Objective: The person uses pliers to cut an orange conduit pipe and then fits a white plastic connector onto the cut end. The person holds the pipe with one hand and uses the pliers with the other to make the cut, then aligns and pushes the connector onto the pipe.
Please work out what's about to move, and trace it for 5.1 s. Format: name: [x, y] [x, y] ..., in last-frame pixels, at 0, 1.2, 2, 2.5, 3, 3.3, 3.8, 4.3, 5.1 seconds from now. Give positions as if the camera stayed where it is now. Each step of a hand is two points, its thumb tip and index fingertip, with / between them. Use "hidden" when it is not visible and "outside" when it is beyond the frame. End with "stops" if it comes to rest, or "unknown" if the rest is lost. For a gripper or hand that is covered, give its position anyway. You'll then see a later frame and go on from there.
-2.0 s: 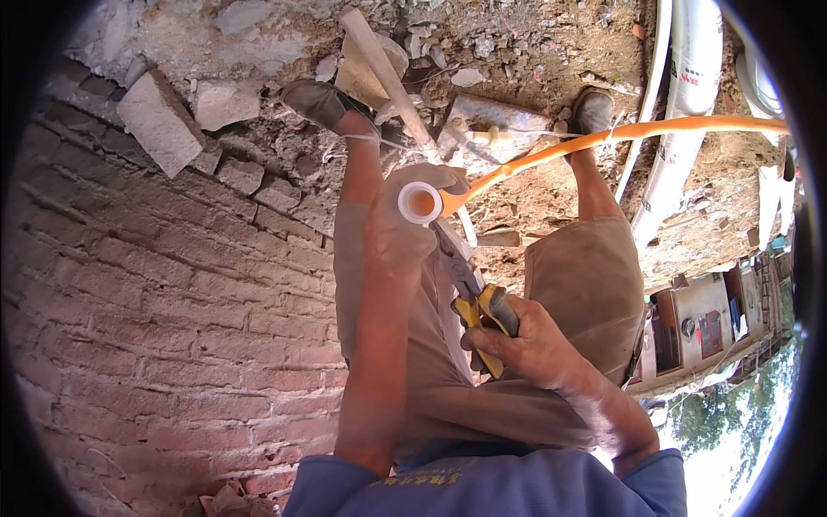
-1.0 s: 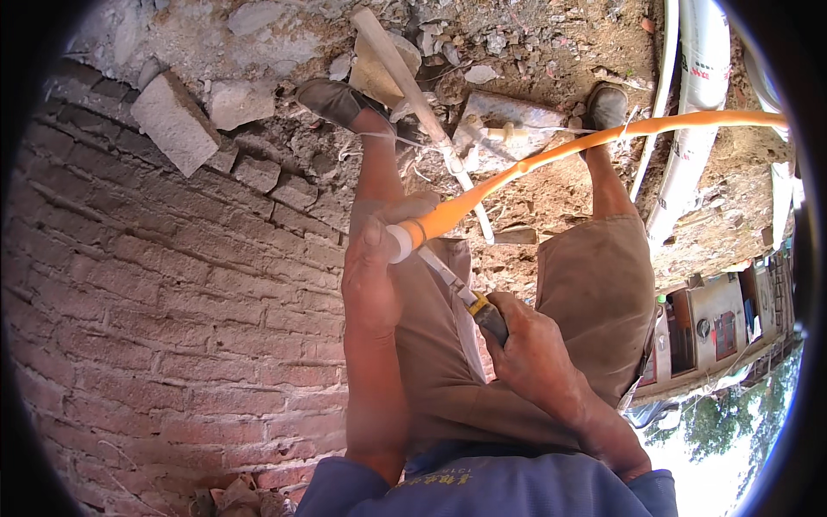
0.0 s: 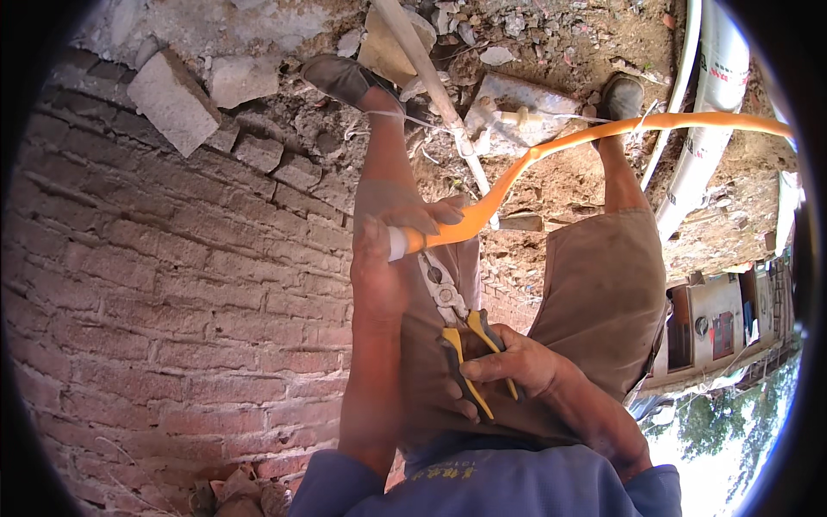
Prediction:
orange flexible pipe with white end connector: [543, 150] [540, 149] [529, 143] [530, 147] [521, 146] [528, 146] [536, 148] stops
pliers with yellow and black handles: [461, 326] [456, 339] [437, 335] [444, 339] [454, 345] [459, 347] [531, 274] [497, 270] [481, 277]
left hand: [362, 222]/[438, 233] [362, 227]/[439, 229] [379, 232]/[402, 235] [385, 233]/[407, 237] [403, 236]/[427, 237] [410, 222]/[436, 231] [387, 174]/[422, 201] [401, 155]/[419, 193] [428, 173]/[430, 198]
right hand: [465, 373]/[447, 351] [471, 378]/[445, 378] [443, 385]/[423, 366] [461, 381]/[436, 389] [498, 383]/[465, 403] [492, 391]/[438, 407] [524, 307]/[527, 281] [507, 301]/[508, 262] [496, 318]/[504, 291]

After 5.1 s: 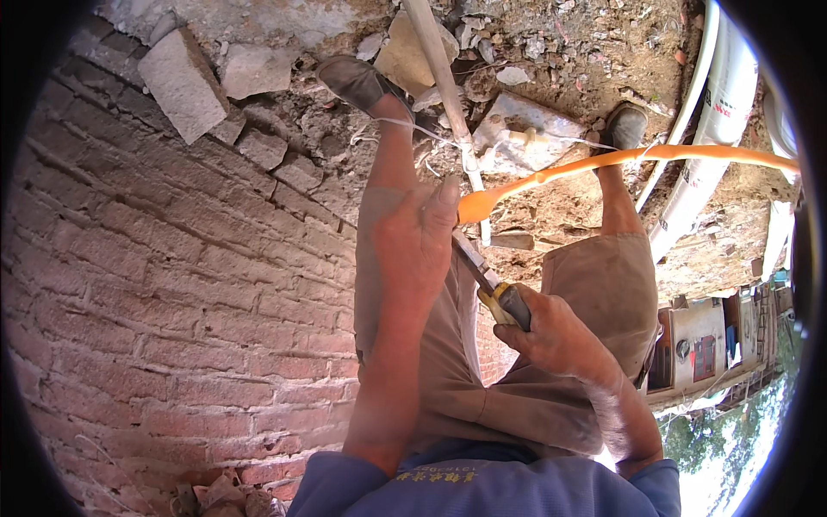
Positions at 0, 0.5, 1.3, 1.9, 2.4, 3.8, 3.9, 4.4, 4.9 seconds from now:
orange flexible pipe with white end connector: [553, 173] [554, 175] [550, 172] [548, 168] [554, 165] [558, 164] [558, 163] [585, 165] [582, 179]
pliers with yellow and black handles: [494, 291] [491, 294] [470, 307] [471, 311] [474, 310] [579, 61] stops
left hand: [452, 185]/[447, 209] [446, 188]/[440, 214] [419, 205]/[428, 209] [402, 203]/[425, 213] [411, 189]/[439, 206] [410, 167]/[416, 176] [413, 163]/[417, 172] [440, 187]/[429, 175] [433, 190]/[424, 143]
right hand: [501, 331]/[508, 305] [498, 334]/[503, 319] [470, 357]/[454, 340] [476, 359]/[452, 347] [482, 361]/[451, 350] [466, 215]/[470, 188] [467, 215]/[470, 188] [459, 210]/[458, 182] [457, 199]/[441, 145]

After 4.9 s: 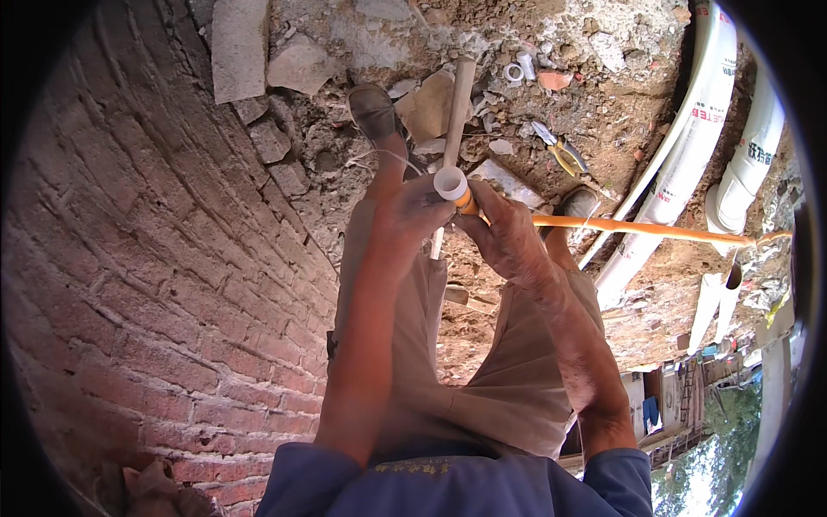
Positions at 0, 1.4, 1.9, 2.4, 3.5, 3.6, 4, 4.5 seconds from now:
orange flexible pipe with white end connector: [553, 221] [525, 197] [566, 217] [571, 269] [558, 335] [561, 292] [500, 309] [200, 33]
left hand: [450, 208]/[449, 175] [435, 200]/[434, 171] [377, 160]/[383, 137] [341, 150]/[365, 117] [289, 94]/[264, 42] [330, 108]/[289, 53] [198, 83]/[197, 40] unknown
right hand: [459, 222]/[460, 179] [550, 149]/[562, 132] [416, 243]/[408, 162] [384, 201]/[375, 175] unknown

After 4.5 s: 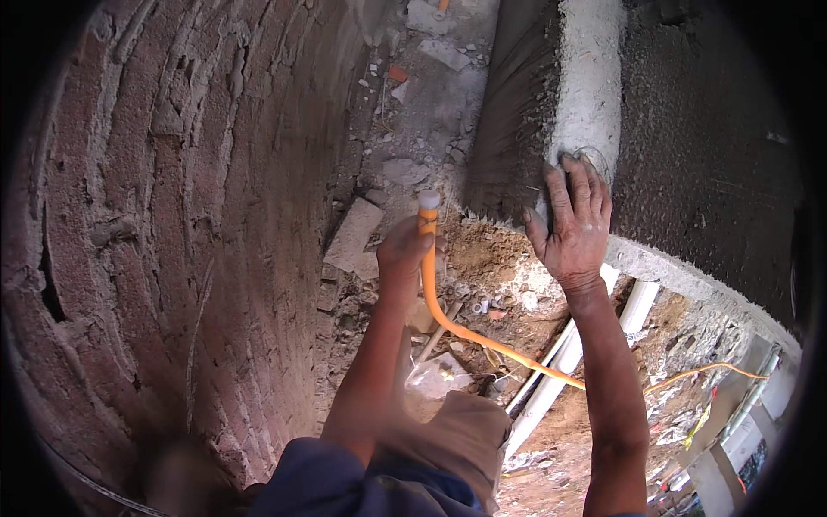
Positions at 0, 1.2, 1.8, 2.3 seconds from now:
orange flexible pipe with white end connector: [473, 336] [459, 241] [470, 189] [484, 171]
left hand: [428, 239]/[426, 220] [430, 141]/[438, 135] [427, 81]/[435, 87] [443, 62]/[442, 66]
right hand: [532, 208]/[550, 166] [530, 216]/[549, 177] [530, 221]/[547, 185] [528, 223]/[541, 190]

